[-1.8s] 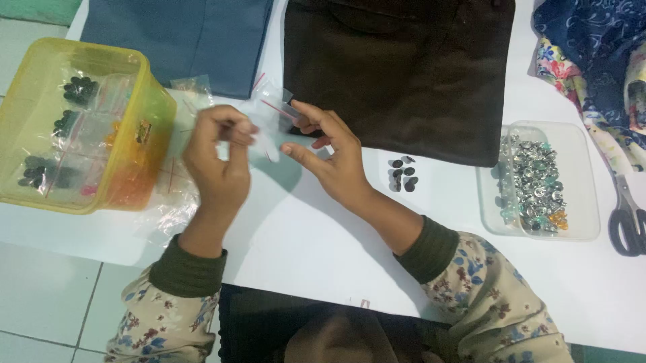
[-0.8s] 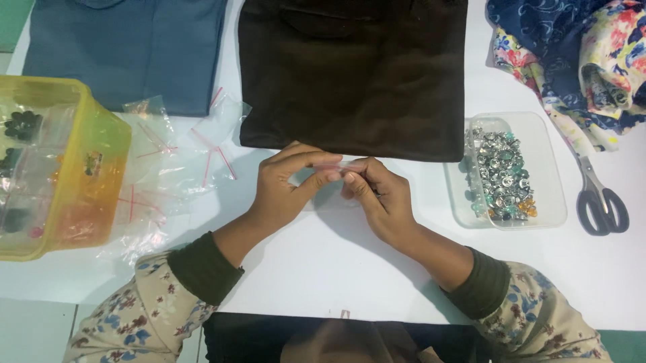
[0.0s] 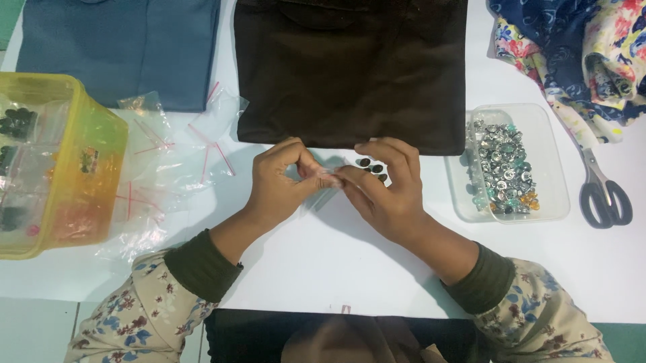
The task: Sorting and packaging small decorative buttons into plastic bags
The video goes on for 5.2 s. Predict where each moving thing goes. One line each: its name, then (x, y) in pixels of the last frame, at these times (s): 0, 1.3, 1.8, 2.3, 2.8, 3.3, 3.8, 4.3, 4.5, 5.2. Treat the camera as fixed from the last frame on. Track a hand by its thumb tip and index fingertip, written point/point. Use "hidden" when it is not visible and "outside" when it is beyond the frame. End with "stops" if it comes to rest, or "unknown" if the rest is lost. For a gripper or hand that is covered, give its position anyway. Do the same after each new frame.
small clear zip bag with red seal: (325, 186) (322, 182) (323, 181) (329, 179) (327, 178) (330, 180) (344, 190) (324, 170) (326, 171) (343, 185)
round dark button: hidden hidden hidden hidden hidden hidden (371, 168) (367, 179) (362, 180) (376, 181)
left hand: (343, 175)/(322, 172) (347, 203)/(349, 169) (341, 206)/(346, 166) (342, 205)/(344, 163) (340, 201)/(343, 161) (344, 203)/(345, 162) (359, 214)/(361, 173) (345, 189)/(340, 148) (347, 191)/(342, 152) (359, 206)/(358, 165)
right hand: (338, 170)/(339, 170) (343, 185)/(339, 186) (339, 193)/(330, 188) (374, 170)/(369, 160) (369, 183)/(372, 176) (373, 182)/(373, 185) (373, 189)/(370, 190) (366, 178)/(364, 175) (365, 182)/(362, 181) (382, 185)/(375, 186)

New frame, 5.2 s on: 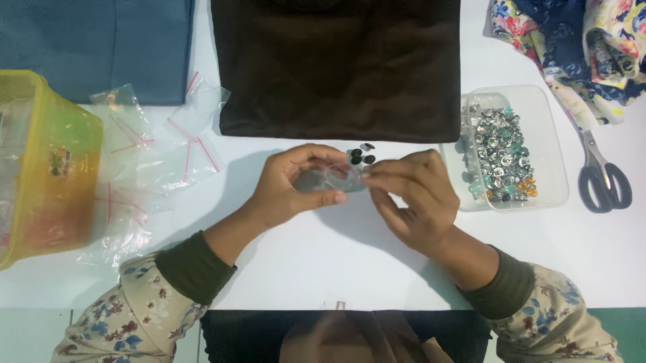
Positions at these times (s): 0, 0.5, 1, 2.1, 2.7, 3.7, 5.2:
small clear zip bag with red seal: (330, 179) (314, 170) (305, 164) (318, 174) (310, 164) (322, 175) (332, 186)
round dark button: (369, 159) (369, 159) (369, 159) (369, 159) (369, 159) (369, 159) (348, 192)
left hand: (347, 202)/(345, 158) (336, 187)/(333, 144) (325, 169)/(320, 132) (342, 194)/(337, 155) (336, 181)/(326, 141) (346, 195)/(341, 155) (356, 206)/(353, 167)
right hand: (371, 179)/(362, 181) (369, 164)/(364, 164) (372, 177)/(369, 172) (380, 155)/(379, 149) (378, 174)/(374, 169) (373, 157)/(369, 152) (358, 192)/(354, 195)

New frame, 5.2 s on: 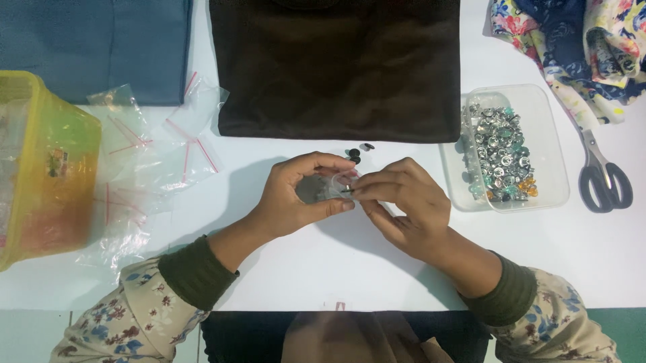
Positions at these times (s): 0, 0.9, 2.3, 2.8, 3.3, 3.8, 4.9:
small clear zip bag with red seal: (331, 187) (319, 173) (331, 184) (322, 166) (321, 167) (333, 178) (322, 170)
round dark button: (354, 152) (354, 152) (354, 152) (352, 161) (351, 167) (372, 174) hidden
round dark button: (355, 159) (355, 159) (357, 174) hidden hidden hidden hidden
left hand: (355, 206)/(352, 167) (345, 192)/(339, 152) (352, 203)/(351, 165) (337, 174)/(337, 148) (335, 169)/(335, 143) (351, 191)/(350, 158) (321, 160)/(330, 127)
right hand: (358, 192)/(353, 195) (365, 160)/(361, 153) (366, 180)/(360, 176) (361, 162)/(352, 157) (361, 168)/(351, 169) (382, 175)/(375, 173) (385, 158)/(375, 154)

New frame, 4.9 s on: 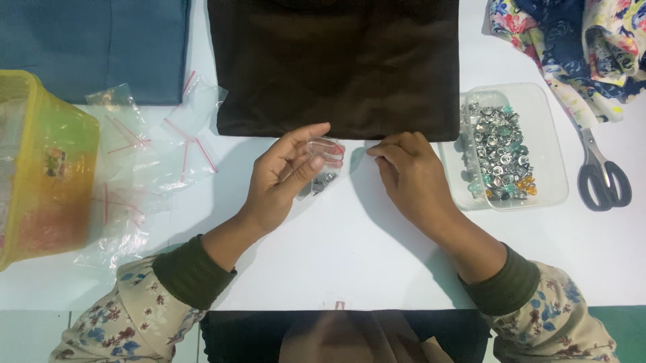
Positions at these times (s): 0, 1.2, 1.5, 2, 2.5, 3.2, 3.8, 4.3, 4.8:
small clear zip bag with red seal: (321, 168) (343, 177) (357, 171) (346, 186) (341, 181) (265, 144) outside outside outside
left hand: (320, 159)/(329, 125) (349, 193)/(348, 146) (340, 179)/(350, 159) (343, 177)/(345, 173) (330, 167)/(336, 174) (296, 176)/(288, 160) outside outside outside
right hand: (384, 157)/(374, 153) (371, 171)/(366, 160) (376, 163)/(397, 123) (345, 183)/(348, 178) (357, 172)/(353, 179) (300, 120)/(300, 115) outside outside outside

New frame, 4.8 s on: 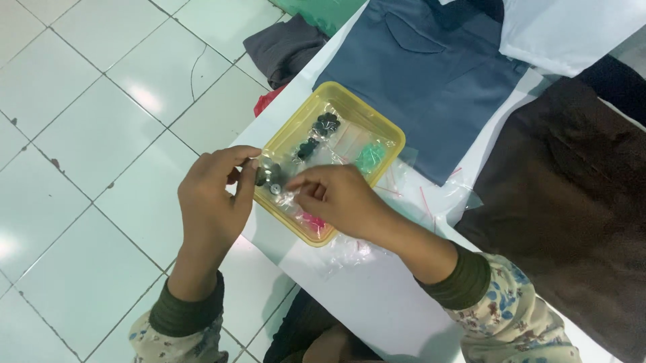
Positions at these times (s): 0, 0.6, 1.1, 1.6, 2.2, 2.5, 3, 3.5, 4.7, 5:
small clear zip bag with red seal: (283, 182) (292, 182) (286, 178) (329, 195) (408, 258) hidden hidden hidden hidden hidden
left hand: (251, 163)/(258, 153) (280, 181)/(280, 176) (280, 186)/(272, 190) (315, 198)/(316, 186) outside outside outside outside outside outside
right hand: (300, 199)/(290, 189) (307, 180)/(300, 171) (303, 199)/(296, 185) (349, 189)/(341, 179) (581, 354)/(580, 335) outside outside outside outside outside

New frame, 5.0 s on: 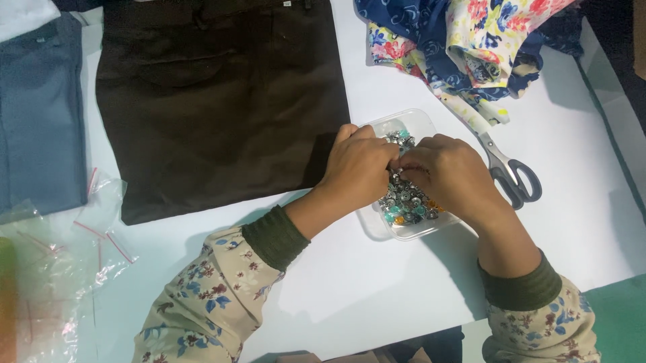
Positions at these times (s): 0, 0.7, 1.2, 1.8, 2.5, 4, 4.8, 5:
shiny metal button: (396, 167) (405, 151) (299, 238) (253, 224) (264, 226) hidden hidden hidden
shiny metal button: hidden hidden (285, 208) (243, 218) (253, 226) hidden hidden hidden
left hand: (384, 167)/(388, 170) (397, 155)/(404, 148) (284, 208)/(281, 198) (249, 221)/(250, 210) (348, 229)/(361, 226) (382, 150)/(398, 148) (384, 162)/(403, 141) (384, 162)/(402, 140)
right hand: (403, 173)/(402, 167) (403, 157)/(412, 153) (307, 234)/(309, 247) (265, 222)/(264, 226) (390, 188)/(385, 164) (421, 163)/(407, 145) stops

